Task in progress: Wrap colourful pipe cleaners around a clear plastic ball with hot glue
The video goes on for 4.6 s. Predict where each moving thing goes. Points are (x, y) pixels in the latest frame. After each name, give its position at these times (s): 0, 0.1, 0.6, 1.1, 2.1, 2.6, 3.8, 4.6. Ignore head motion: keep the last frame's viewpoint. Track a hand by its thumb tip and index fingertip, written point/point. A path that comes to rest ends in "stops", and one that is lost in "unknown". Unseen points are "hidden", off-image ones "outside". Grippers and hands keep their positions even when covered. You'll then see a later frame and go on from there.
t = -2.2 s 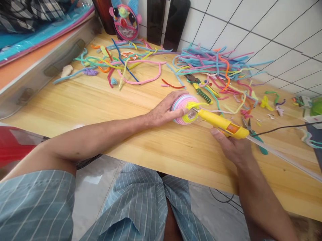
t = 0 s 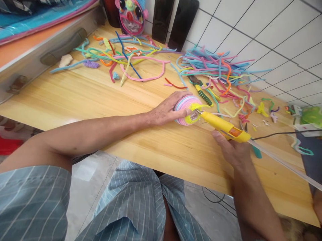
yellow hot glue gun: (225, 127) (226, 127) (226, 128) (238, 126) (273, 142) (287, 148) stops
left hand: (191, 114)/(194, 96) (191, 114)/(194, 96) (190, 113)/(194, 96) (190, 113)/(193, 96) (189, 116)/(190, 96) (190, 118)/(192, 97) (191, 122)/(192, 98) (188, 127)/(193, 98)
right hand: (211, 130)/(213, 136) (211, 130)/(213, 136) (211, 131)/(211, 135) (224, 129)/(222, 135) unknown

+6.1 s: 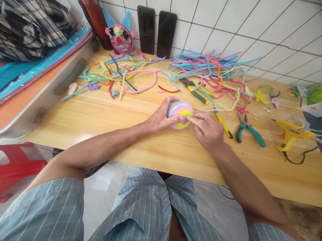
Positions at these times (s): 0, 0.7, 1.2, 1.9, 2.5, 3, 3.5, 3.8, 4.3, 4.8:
ball wrapped in pipe cleaners: (181, 114) (180, 114) (180, 113) (178, 113) (179, 112) (175, 112) stops
left hand: (185, 119)/(179, 102) (182, 116)/(176, 102) (182, 116)/(177, 100) (181, 112)/(177, 100) (177, 109)/(176, 99) (168, 91)/(166, 99) (178, 108)/(178, 98) (180, 109)/(178, 98) stops
right hand: (194, 120)/(184, 117) (194, 121)/(184, 117) (192, 122)/(182, 117) (189, 123)/(181, 114) (182, 122)/(182, 112) (182, 121)/(181, 110) (184, 122)/(181, 111) (185, 122)/(180, 112) (191, 121)/(180, 114) (190, 121)/(180, 112)

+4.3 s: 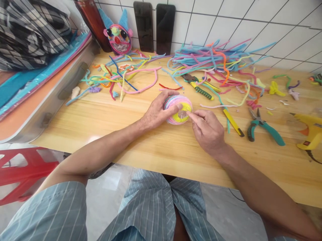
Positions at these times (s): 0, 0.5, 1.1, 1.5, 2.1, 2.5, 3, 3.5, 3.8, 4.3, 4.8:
left hand: (183, 106)/(178, 96) (182, 106)/(178, 97) (182, 109)/(178, 95) (182, 112)/(177, 97) (177, 111)/(173, 97) (182, 115)/(178, 95) (180, 111)/(176, 96) (181, 111)/(174, 95) (182, 111)/(174, 95) (182, 111)/(175, 95) (184, 110)/(176, 97)
right hand: (195, 119)/(183, 113) (195, 120)/(183, 111) (192, 122)/(185, 109) (192, 123)/(186, 109) (186, 124)/(188, 105) (189, 125)/(191, 106) (189, 121)/(187, 105) (189, 123)/(187, 106) (193, 120)/(187, 107) (197, 117)/(185, 109) (195, 119)/(184, 110)

